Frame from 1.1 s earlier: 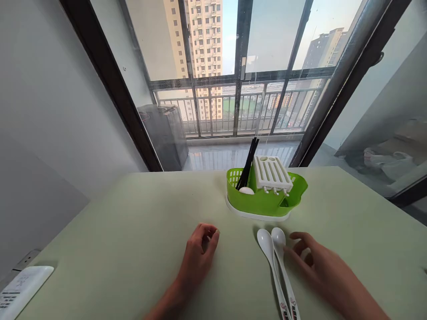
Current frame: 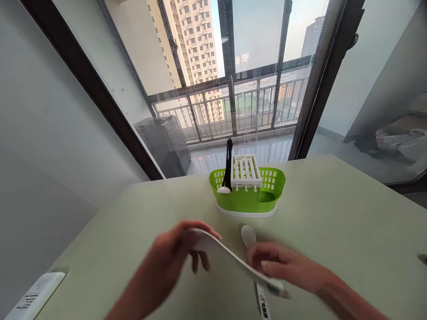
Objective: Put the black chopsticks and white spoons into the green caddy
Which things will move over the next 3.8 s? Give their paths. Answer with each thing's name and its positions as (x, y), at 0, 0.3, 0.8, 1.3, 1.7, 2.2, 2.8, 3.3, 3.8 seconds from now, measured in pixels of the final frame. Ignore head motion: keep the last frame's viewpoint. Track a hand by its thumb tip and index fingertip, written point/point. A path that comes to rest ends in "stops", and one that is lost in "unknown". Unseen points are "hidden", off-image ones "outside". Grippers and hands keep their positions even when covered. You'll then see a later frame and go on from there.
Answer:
white spoon: (232, 255) (173, 171) (211, 184) stops
white spoon: (258, 277) (258, 277) (258, 277) (258, 277) (258, 270) (227, 276) (203, 167) (209, 177) (212, 179)
left hand: (200, 232)/(213, 239) (151, 174)/(155, 169) (192, 188)/(213, 181) (194, 206)/(196, 197) (262, 245)/(247, 230) (233, 236)/(234, 248) (187, 160)/(198, 157) (203, 176)/(211, 174) (190, 212)/(191, 210)
right hand: (258, 265)/(255, 275) (281, 219)/(273, 227) (278, 219)/(271, 225) (275, 219)/(271, 226) (278, 219)/(275, 224) (278, 218)/(275, 222) (277, 217)/(273, 222) (274, 218)/(270, 223) (271, 218)/(275, 209)

